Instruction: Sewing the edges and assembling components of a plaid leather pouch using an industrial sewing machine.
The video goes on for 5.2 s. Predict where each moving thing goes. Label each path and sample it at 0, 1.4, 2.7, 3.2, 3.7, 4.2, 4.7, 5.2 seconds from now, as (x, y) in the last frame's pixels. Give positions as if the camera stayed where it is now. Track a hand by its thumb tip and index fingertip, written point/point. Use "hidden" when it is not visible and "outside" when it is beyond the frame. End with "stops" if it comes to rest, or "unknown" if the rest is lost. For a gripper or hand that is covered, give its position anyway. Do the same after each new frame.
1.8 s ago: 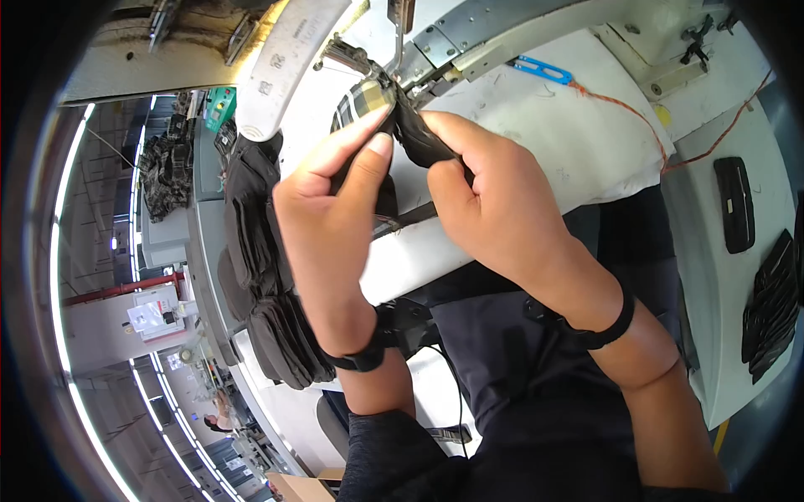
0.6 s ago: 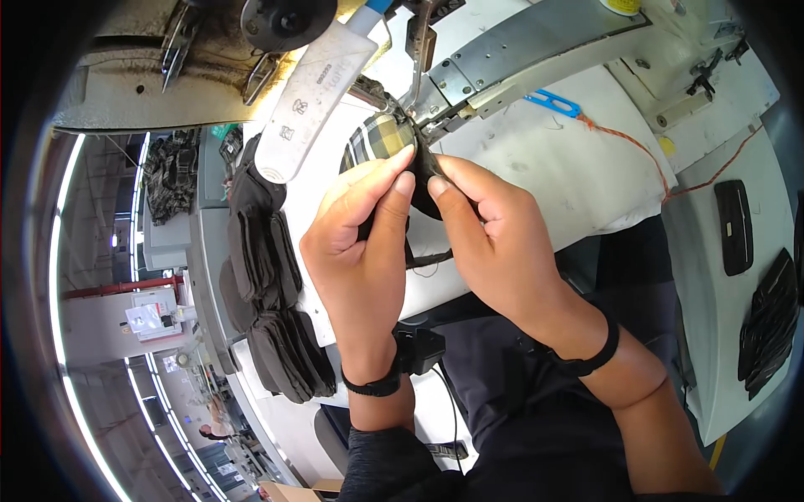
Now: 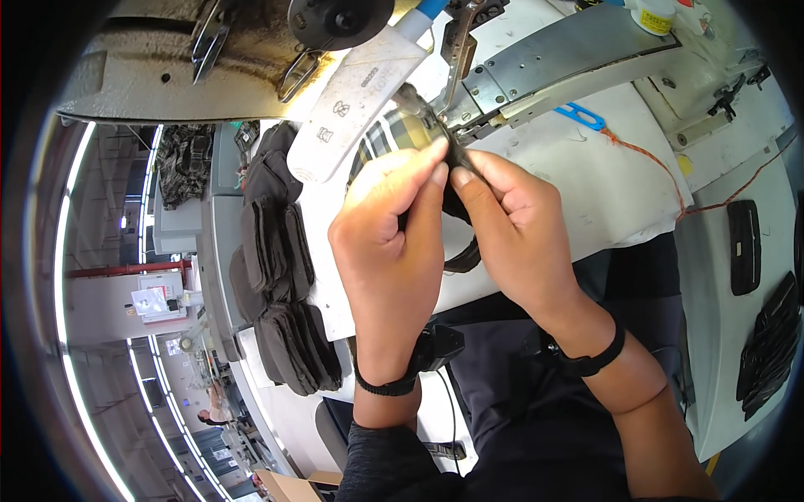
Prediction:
plaid pouch body with black interior: (415, 157) (425, 168) (425, 191) (428, 171) (425, 178) (449, 252) (478, 247) (419, 184)
left hand: (435, 172)/(435, 142) (419, 214)/(428, 166) (425, 176)/(435, 149) (396, 175)/(417, 146) (397, 163)/(426, 134) (428, 161)/(432, 141) (444, 152)/(438, 150) (462, 226)/(457, 191)
right hand: (460, 172)/(450, 179) (454, 189)/(445, 153) (458, 168)/(452, 158) (445, 181)/(456, 156) (446, 165)/(453, 153) (456, 160)/(455, 163) (462, 154)/(447, 180) (466, 180)/(458, 166)

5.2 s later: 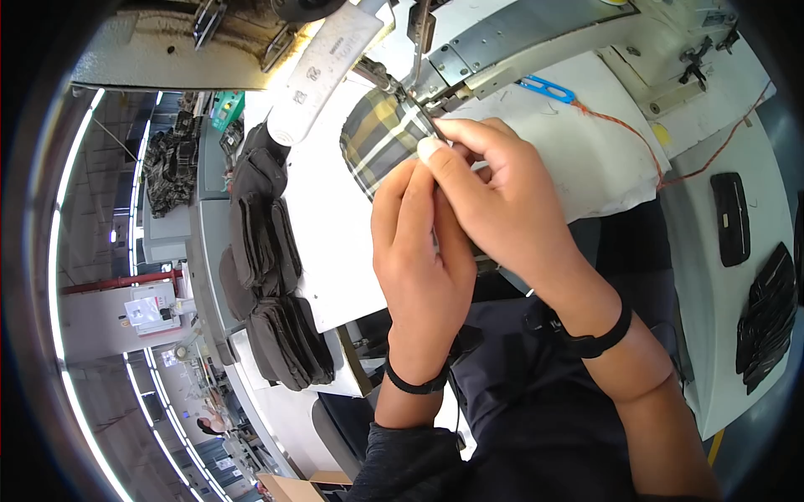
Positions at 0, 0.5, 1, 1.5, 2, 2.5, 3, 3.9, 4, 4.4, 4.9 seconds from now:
plaid pouch body with black interior: (396, 157) (417, 199) (412, 193) (394, 168) (392, 133) (415, 135) (420, 141) (388, 206) (388, 207) (392, 205) (348, 226)
blue thread snips: (544, 88) (544, 88) (544, 88) (544, 88) (544, 88) (539, 77) (520, 98) (497, 147) (536, 130) (549, 121) (549, 121)
left hand: (438, 195)/(432, 161) (394, 257)/(356, 218) (379, 252)/(362, 213) (362, 219)/(346, 184) (352, 176)/(344, 150) (383, 170)/(360, 148) (388, 173)/(380, 148) (372, 245)/(357, 221) (373, 243)/(361, 219) (365, 238)/(366, 218) (338, 266)/(325, 241)
right hand: (439, 149)/(433, 140) (443, 175)/(436, 153) (449, 172)/(450, 189) (429, 130)/(423, 140) (503, 115)/(503, 113) (547, 84)/(538, 64) (517, 111)/(523, 116) (477, 159)/(483, 145) (522, 140)/(523, 117) (473, 397)/(453, 395) outside

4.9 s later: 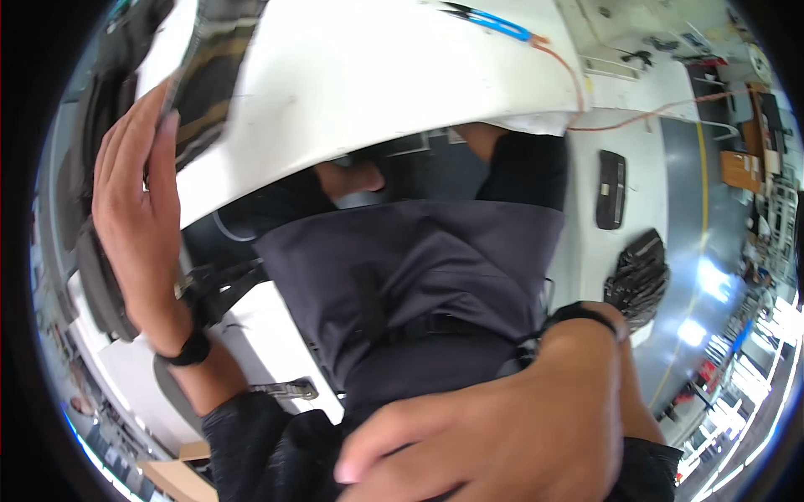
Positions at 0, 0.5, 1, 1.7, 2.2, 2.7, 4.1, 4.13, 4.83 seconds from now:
plaid pouch body with black interior: (211, 69) (270, 98) (311, 110) (291, 122) (304, 127) (302, 118) (341, 123) stops
plaid panel with white brand label: hidden hidden hidden hidden hidden hidden (83, 298) (80, 289) (388, 368)
left hand: (179, 129)/(175, 86) (210, 162)/(205, 134) (247, 185)/(241, 151) (238, 213)/(208, 205) (237, 221)/(207, 211) (240, 207)/(207, 189) (82, 315)/(74, 306) (76, 319)/(68, 311) (351, 357)/(356, 323)
right hand: outside outside outside (447, 155)/(411, 128) (455, 161)/(428, 132) (470, 151)/(440, 126) outside outside (421, 358)/(413, 337)

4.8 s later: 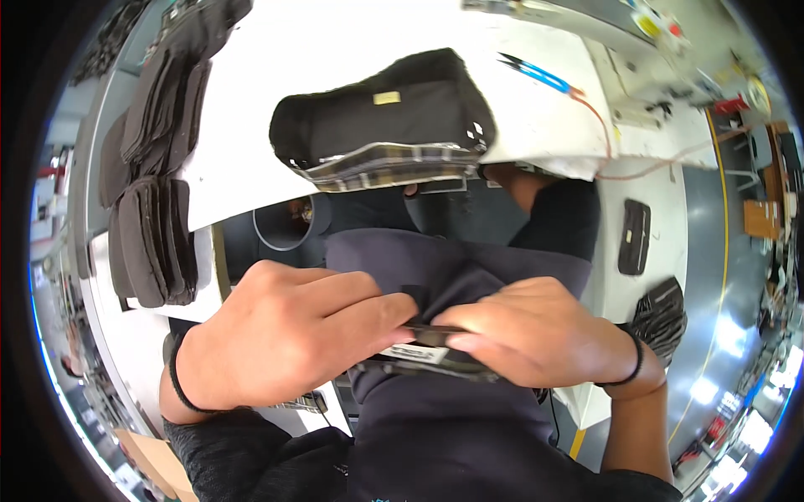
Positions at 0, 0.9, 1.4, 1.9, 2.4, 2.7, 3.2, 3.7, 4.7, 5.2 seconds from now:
plaid pouch body with black interior: (383, 125) (376, 140) (373, 137) (376, 140) (382, 142) (380, 144) (389, 142) (384, 144) (378, 152) (368, 144)
plaid panel with white brand label: (425, 354) (372, 146) (373, 140) (376, 140) (380, 143) (381, 143) (384, 143) (379, 143) (379, 152) (372, 143)
left hand: (391, 343)/(402, 307) (337, 94)/(339, 94) (343, 88)/(333, 89) (361, 84)/(367, 85) (362, 88)/(368, 88) (364, 86)/(371, 90) (359, 87)/(361, 89) (357, 92)/(364, 91) (366, 92)/(374, 92) (359, 69)/(365, 71)
right hand: (455, 349)/(451, 328) (402, 89)/(412, 89) (400, 81)/(414, 83) (408, 85)/(424, 86) (432, 85)/(451, 88) (433, 79)/(439, 79) (433, 116)/(432, 89) (470, 105)/(474, 112) (442, 90)/(440, 66) (414, 80)/(435, 99)

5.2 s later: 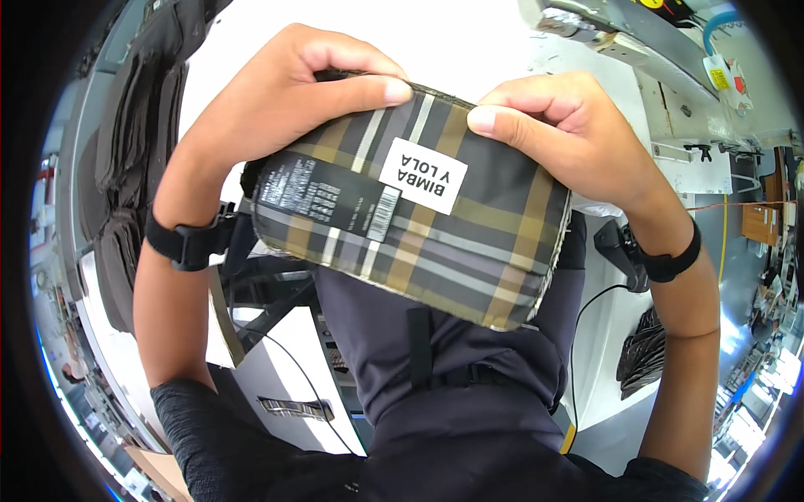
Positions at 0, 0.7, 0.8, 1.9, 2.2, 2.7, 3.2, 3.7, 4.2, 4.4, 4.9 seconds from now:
plaid pouch body with black interior: (404, 195) (441, 75) (441, 71) (472, 125) (511, 137) (523, 150) (509, 76) (501, 37) (496, 58) (498, 61) (528, 66)
plaid panel with white brand label: (412, 201) (441, 67) (444, 64) outside outside outside outside outside outside outside outside
left hand: (397, 97)/(402, 95) outside outside (542, 27)/(577, 2) (496, 94)/(555, 71) (512, 112)/(564, 85) (507, 38)/(551, 17) outside outside outside (537, 10)/outside
right hand: (474, 124)/(492, 144) (562, 26)/(548, 75) (562, 27)/(550, 77) (513, 46)/(520, 32) (542, 138)/(559, 81) (539, 145)/(519, 89) (535, 71)/(518, 24) (508, 57)/(514, 27) (520, 111)/(515, 47) (523, 105)/(521, 50) (534, 82)/(523, 32)

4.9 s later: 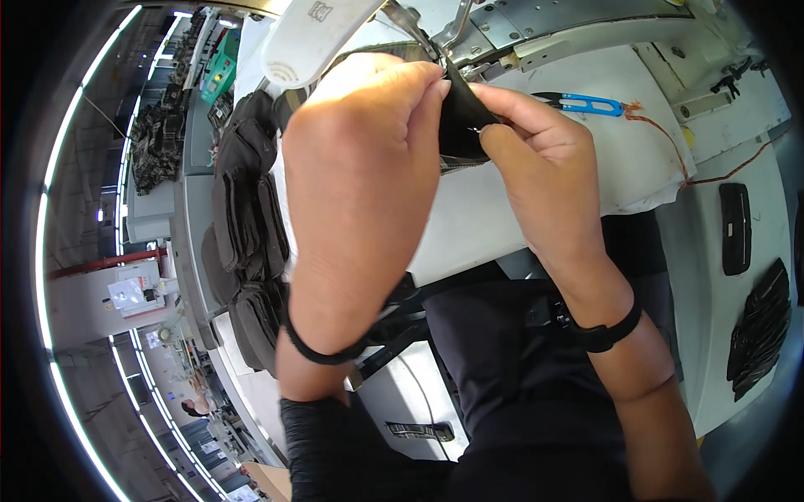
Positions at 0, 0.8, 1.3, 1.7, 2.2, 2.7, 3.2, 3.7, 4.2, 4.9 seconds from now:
plaid pouch body with black interior: (462, 128) (464, 148) (436, 205) (431, 205) (466, 184) (467, 151) (444, 111) (413, 150) (391, 186) (420, 187)
plaid panel with white brand label: (383, 56) (396, 87) (398, 199) (397, 185) (349, 125) (296, 164) (273, 153) (275, 176) (403, 59) (400, 55)
left hand: (430, 87)/(424, 69) (441, 134)/(446, 106) (439, 122)/(436, 99) (435, 124)/(432, 98) (450, 139)/(457, 121) (442, 143)/(452, 105) (425, 100)/(426, 85) (373, 80)/(373, 53) (380, 102)/(428, 68) (416, 95)/(425, 72)
right hand: (484, 131)/(458, 91) (475, 130)/(473, 87) (497, 163)/(480, 161) (485, 168)/(468, 126) (491, 175)/(467, 140) (478, 149)/(449, 106) (453, 99)/(450, 88) (445, 124)/(465, 83) (461, 142)/(451, 96) (462, 128)/(450, 93)

